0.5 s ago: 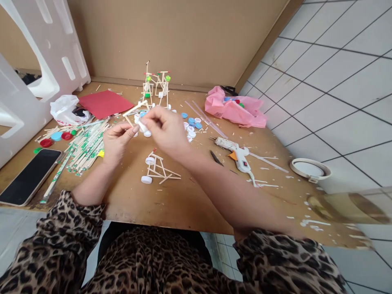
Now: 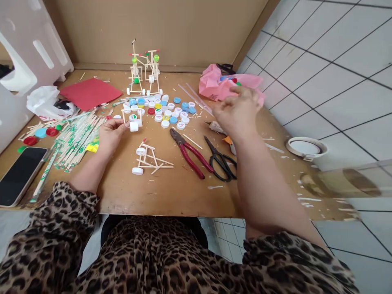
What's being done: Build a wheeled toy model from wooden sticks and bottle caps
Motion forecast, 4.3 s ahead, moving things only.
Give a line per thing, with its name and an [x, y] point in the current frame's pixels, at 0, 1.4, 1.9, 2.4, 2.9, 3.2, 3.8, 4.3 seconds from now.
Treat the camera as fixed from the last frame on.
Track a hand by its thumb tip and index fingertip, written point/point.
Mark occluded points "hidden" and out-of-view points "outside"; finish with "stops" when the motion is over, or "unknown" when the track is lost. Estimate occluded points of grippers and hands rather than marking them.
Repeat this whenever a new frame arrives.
rectangular stick frame with white cap wheel: [133, 119] [143, 123] [142, 125] [143, 127] [142, 129] [142, 131] [142, 132] [143, 135]
stick frame with red-tipped handlebar: [149, 153] [159, 132] [152, 117] [150, 117] [150, 120] [149, 122] [147, 126] [147, 128]
left hand: [133, 122]/[126, 122] [143, 130]/[138, 124] [143, 127]/[138, 125] [145, 123]/[141, 123] [142, 121]/[140, 124] [140, 123]/[140, 124] stops

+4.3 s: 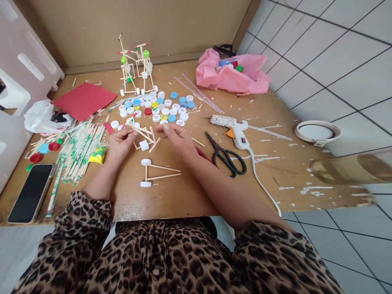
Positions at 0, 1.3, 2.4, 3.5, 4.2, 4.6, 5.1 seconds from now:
stick frame with red-tipped handlebar: [145, 134] [144, 143] [147, 138] [146, 136] stops
left hand: [137, 132]/[137, 132] [143, 135]/[141, 135] [144, 136]/[141, 131] [144, 133]/[140, 132] [134, 123]/[138, 133] [137, 127]/[138, 136] [143, 133]/[141, 134]
right hand: [157, 124]/[154, 132] [131, 135]/[131, 131] [135, 126]/[134, 125] [136, 123]/[136, 124] [136, 123]/[137, 123] [136, 122]/[136, 123] [135, 124]/[138, 127]

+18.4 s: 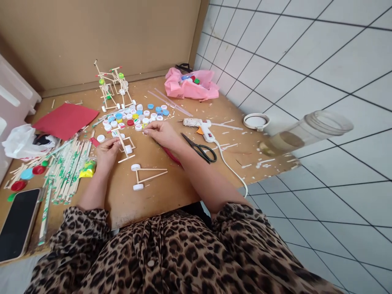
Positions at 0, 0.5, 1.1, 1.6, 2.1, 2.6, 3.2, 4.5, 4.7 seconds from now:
stick frame with red-tipped handlebar: [123, 144] [122, 145] [128, 147] [128, 147] [128, 147] [128, 146] [133, 137] [141, 151] [140, 152]
right hand: [143, 131]/[142, 133] [134, 135]/[132, 136] [130, 139]/[127, 131] [123, 139]/[122, 138] [120, 138]/[120, 139] [121, 135]/[122, 140] [129, 127]/[128, 128] [149, 137]/[145, 136] [143, 140]/[140, 135]

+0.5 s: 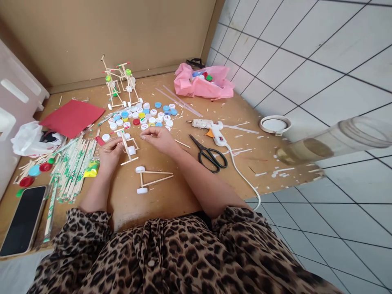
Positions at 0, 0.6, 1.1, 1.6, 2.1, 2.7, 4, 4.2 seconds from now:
stick frame with red-tipped handlebar: [126, 146] [132, 150] [132, 149] [132, 149] [132, 148] [137, 139] [145, 153] [144, 154]
right hand: [138, 136]/[136, 138] [134, 141]/[132, 132] [127, 141]/[126, 139] [124, 140]/[124, 140] [125, 137]/[126, 141] [133, 128]/[132, 129] [154, 139]/[150, 137] [147, 142]/[145, 136]

